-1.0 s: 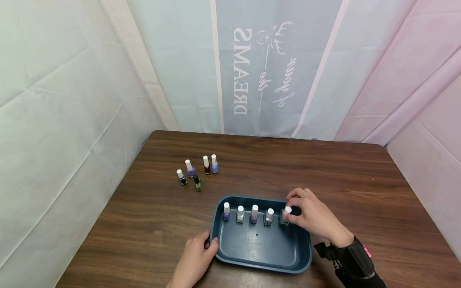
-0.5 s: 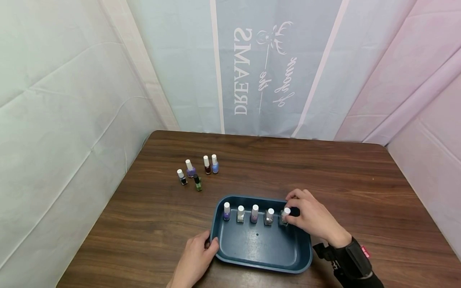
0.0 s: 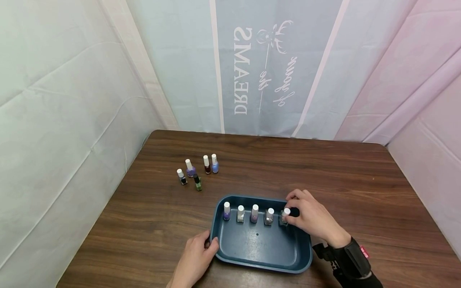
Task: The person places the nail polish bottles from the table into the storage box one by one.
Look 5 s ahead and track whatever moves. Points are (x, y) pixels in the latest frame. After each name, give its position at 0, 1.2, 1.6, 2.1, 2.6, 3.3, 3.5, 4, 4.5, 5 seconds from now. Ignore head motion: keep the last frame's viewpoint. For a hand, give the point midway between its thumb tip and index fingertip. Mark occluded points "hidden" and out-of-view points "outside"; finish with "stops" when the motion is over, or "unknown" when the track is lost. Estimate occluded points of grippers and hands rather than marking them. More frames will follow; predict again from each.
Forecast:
left hand: (218, 246) (218, 246) (219, 246) (219, 246) (219, 246) (219, 246) (219, 245) (219, 244) (220, 234) (201, 209)
right hand: (289, 219) (289, 221) (289, 221) (289, 220) (290, 217) (306, 201) (305, 201) (296, 206) stops

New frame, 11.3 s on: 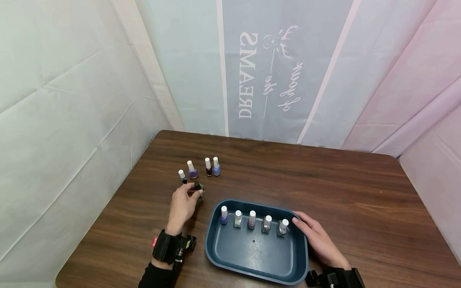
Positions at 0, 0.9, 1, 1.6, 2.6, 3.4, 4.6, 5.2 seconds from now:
green nail polish bottle with black cap: (200, 190) (202, 195) (202, 196) (202, 201) (206, 210) (215, 220) (217, 233) (218, 236)
left hand: (202, 189) (205, 196) (205, 197) (205, 202) (211, 212) (220, 222) (223, 235) (224, 237)

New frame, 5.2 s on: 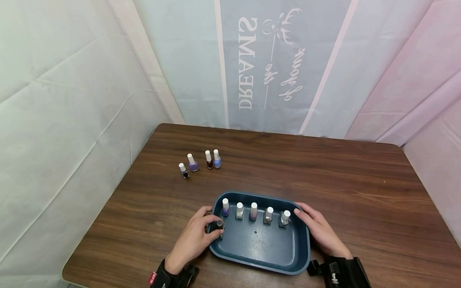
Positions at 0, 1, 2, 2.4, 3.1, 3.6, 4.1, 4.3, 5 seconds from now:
left hand: (225, 230) (225, 232) (224, 233) (225, 233) (227, 231) (224, 218) (208, 202) (198, 193) (182, 176)

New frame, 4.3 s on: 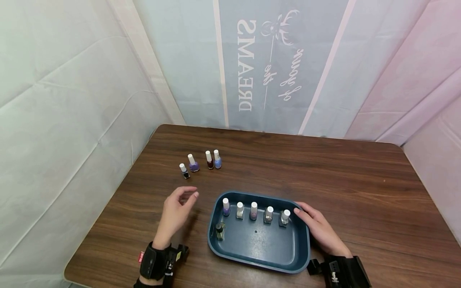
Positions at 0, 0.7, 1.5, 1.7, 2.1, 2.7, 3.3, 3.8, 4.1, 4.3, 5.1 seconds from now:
left hand: (198, 193) (182, 176) (182, 170) (183, 169) stops

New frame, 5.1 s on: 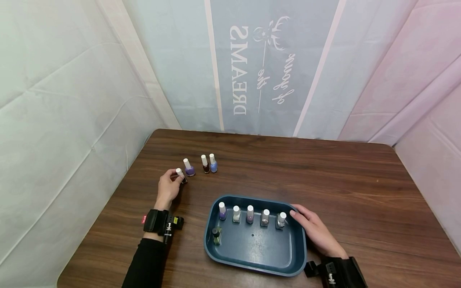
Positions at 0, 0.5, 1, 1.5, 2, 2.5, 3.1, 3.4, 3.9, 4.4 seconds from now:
black nail polish bottle with white cap: (181, 176) (182, 176) (182, 177) (184, 177) (186, 179) (189, 182) (192, 187) (195, 190) (201, 199) (212, 209)
left hand: (182, 174) (183, 174) (183, 175) (185, 175) (187, 178) (190, 181) (194, 186) (197, 190) (202, 200) (215, 211)

